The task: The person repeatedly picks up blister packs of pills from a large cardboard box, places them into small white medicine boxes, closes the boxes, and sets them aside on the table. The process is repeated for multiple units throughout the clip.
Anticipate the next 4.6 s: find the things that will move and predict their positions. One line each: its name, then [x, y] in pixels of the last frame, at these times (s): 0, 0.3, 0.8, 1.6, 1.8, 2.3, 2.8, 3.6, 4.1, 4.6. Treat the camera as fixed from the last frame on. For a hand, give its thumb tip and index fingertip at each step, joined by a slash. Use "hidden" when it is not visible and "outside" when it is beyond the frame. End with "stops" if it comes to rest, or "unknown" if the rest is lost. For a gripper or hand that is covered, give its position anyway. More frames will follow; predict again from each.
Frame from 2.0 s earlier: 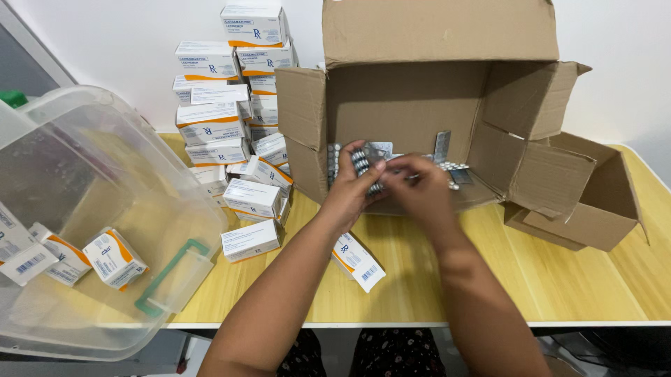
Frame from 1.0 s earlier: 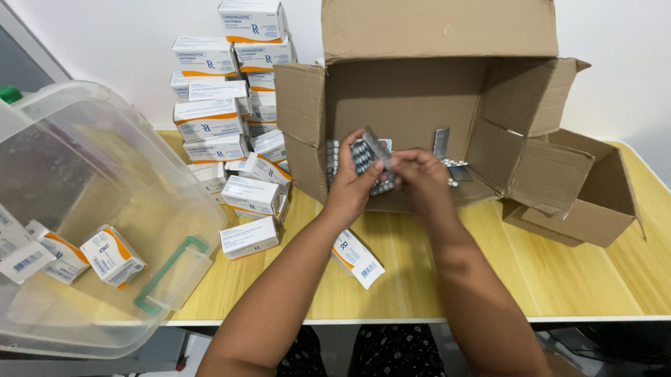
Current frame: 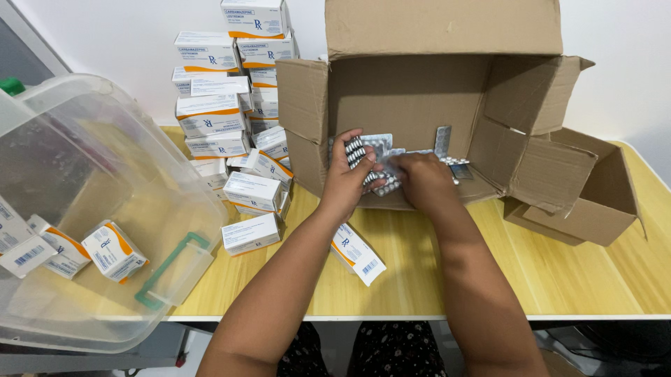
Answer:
stack of silver blister packs: [360, 159] [366, 161] [357, 159] [382, 175] [365, 163] [363, 159] [368, 161] [383, 175] [374, 170] [372, 170]
left hand: [373, 155]/[360, 132] [380, 157]/[367, 134] [368, 150]/[347, 127] [393, 170]/[386, 143] [379, 153]/[364, 126] [378, 157]/[366, 134] [382, 163]/[369, 131] [399, 188]/[397, 163] [391, 180]/[386, 154] [389, 177]/[384, 152]
right hand: [401, 173]/[392, 160] [391, 161]/[392, 152] [385, 213]/[381, 188] [398, 160]/[406, 152] [403, 154]/[399, 149] [410, 179]/[405, 175] [388, 165]/[388, 163] [553, 139]/[551, 133] [529, 153]/[526, 150] [555, 175]/[554, 171]

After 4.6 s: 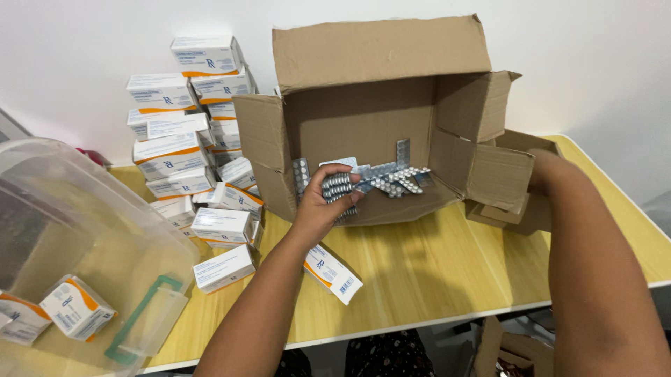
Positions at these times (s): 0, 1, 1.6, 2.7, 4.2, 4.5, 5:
stack of silver blister packs: [339, 192] [340, 193] [342, 193] [358, 201] [396, 216] [389, 220] [396, 222]
white and orange medicine box: [332, 273] [332, 273] [332, 273] [332, 273] [347, 228] [347, 229] [368, 240]
folded white paper leaflet: hidden [562, 117] [350, 176] hidden hidden hidden hidden
left hand: [356, 197]/[348, 172] [351, 195]/[340, 159] [358, 196]/[346, 167] [367, 220]/[327, 142] [352, 198]/[344, 185] [347, 201]/[341, 184] [370, 233]/[370, 200]
right hand: [513, 177]/[512, 173] [576, 106]/[591, 87] [357, 172]/[360, 155] [352, 194]/[353, 186] [413, 191]/[402, 187] [407, 197]/[396, 193] [390, 191]/[385, 188]

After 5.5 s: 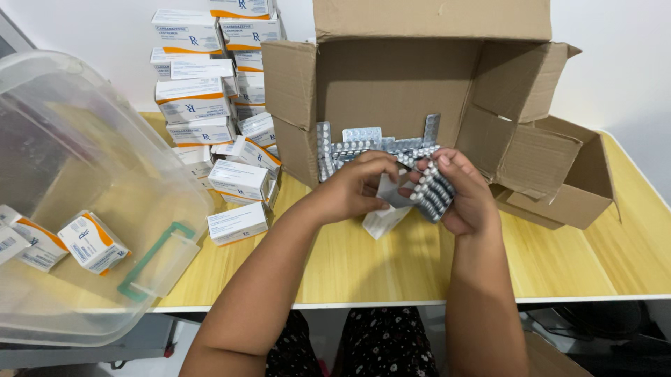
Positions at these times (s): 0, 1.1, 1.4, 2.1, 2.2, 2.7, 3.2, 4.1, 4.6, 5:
stack of silver blister packs: [432, 192] [435, 188] [457, 186] [441, 197] [436, 196] [448, 186] [433, 210] [386, 206] [347, 186] [345, 192]
white and orange medicine box: [388, 206] [400, 232] [409, 216] [411, 225] [410, 225] [420, 219] [405, 226] [365, 237] [339, 222] [330, 212]
left hand: [385, 210]/[392, 187] [409, 243]/[407, 191] [403, 230]/[427, 185] [421, 233]/[416, 204] [419, 233]/[419, 203] [420, 237]/[406, 204] [414, 239]/[399, 211] [376, 241]/[360, 215] [355, 218]/[338, 191] [348, 214]/[325, 187]
right hand: [445, 160]/[437, 159] [468, 171]/[467, 165] [493, 172]/[495, 164] [473, 186]/[474, 177] [458, 185]/[462, 177] [471, 173]/[473, 168] [443, 198]/[451, 195] [371, 208]/[373, 200] [330, 188]/[332, 178] [330, 208]/[329, 187]

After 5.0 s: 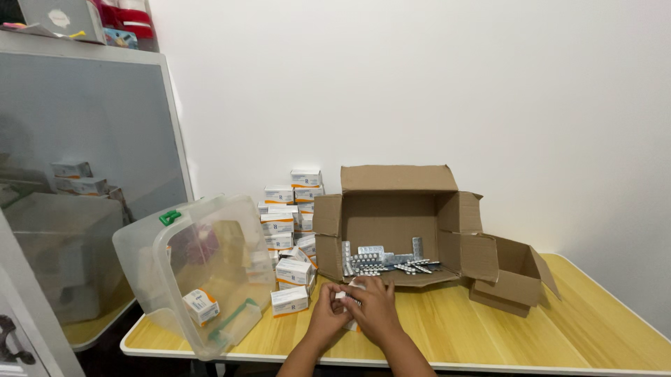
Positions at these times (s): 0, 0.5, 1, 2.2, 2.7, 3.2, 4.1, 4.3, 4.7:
white and orange medicine box: [346, 306] [355, 292] [358, 300] [356, 310] [354, 310] [349, 303] [300, 284] stops
left hand: [359, 306]/[343, 286] [360, 299]/[351, 281] [363, 311]/[354, 292] [366, 321]/[352, 292] [360, 316]/[349, 291] [359, 315]/[341, 287] [316, 319]/[301, 303] [319, 318]/[302, 306] [350, 317]/[339, 313]
right hand: [346, 301]/[345, 288] [353, 304]/[370, 279] [364, 308]/[366, 297] [360, 315]/[358, 302] [355, 315]/[350, 301] [360, 311]/[366, 289] [360, 309]/[362, 294] [359, 313]/[362, 297] [361, 314]/[361, 307]

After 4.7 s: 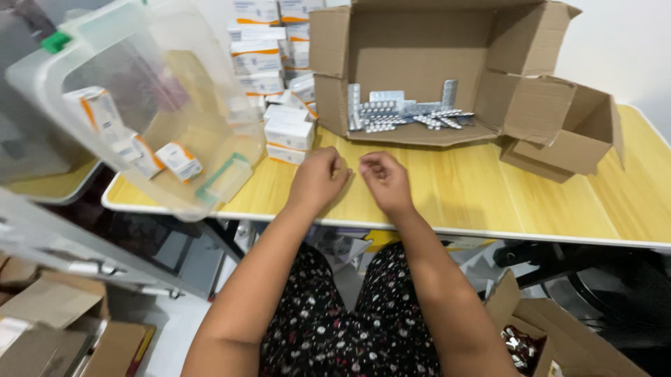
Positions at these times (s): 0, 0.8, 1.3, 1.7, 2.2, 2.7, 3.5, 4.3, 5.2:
stack of silver blister packs: hidden hidden [398, 100] [393, 101] [386, 99] [379, 91] [369, 91] [374, 91] [385, 100]
left hand: [348, 173]/[335, 168] [399, 126]/[379, 81] [394, 131]/[382, 94] [380, 108]/[384, 98] [388, 90]/[397, 85] [390, 87]/[390, 71] [376, 80]/[377, 71] [392, 90]/[382, 73] [388, 87]/[387, 75]
right hand: [362, 170]/[363, 162] [410, 115]/[436, 85] [418, 123]/[420, 99] [430, 91]/[431, 86] [401, 99]/[397, 113] [408, 113]/[410, 106] [430, 121]/[429, 109] [431, 85]/[431, 80] [419, 87]/[426, 76]

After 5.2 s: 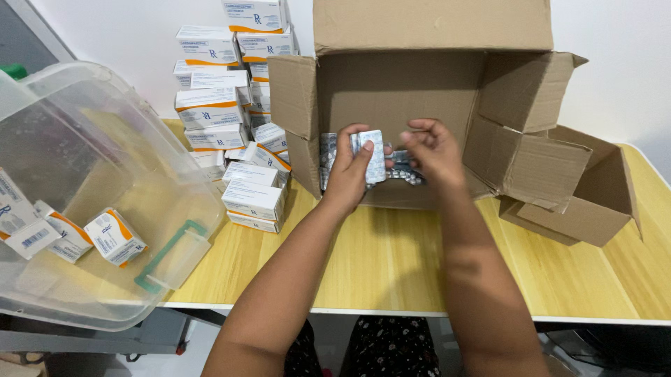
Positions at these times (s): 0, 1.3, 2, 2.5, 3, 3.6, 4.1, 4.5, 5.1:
stack of silver blister packs: [368, 156] [372, 152] [361, 147] [354, 146] [346, 139] [345, 144] [349, 145] [350, 143] [355, 147]
left hand: [370, 143]/[369, 128] [376, 155]/[364, 129] [380, 153]/[364, 122] [372, 145]/[358, 123] [361, 137]/[341, 110] [359, 140]/[348, 123] [366, 144]/[355, 123] stops
right hand: [405, 138]/[412, 124] [389, 147]/[387, 143] [396, 179]/[396, 162] [406, 146]/[406, 140] [385, 167]/[379, 156] [387, 152]/[390, 150] [383, 170]/[379, 148] [405, 142]/[412, 129] [393, 158]/[382, 134]

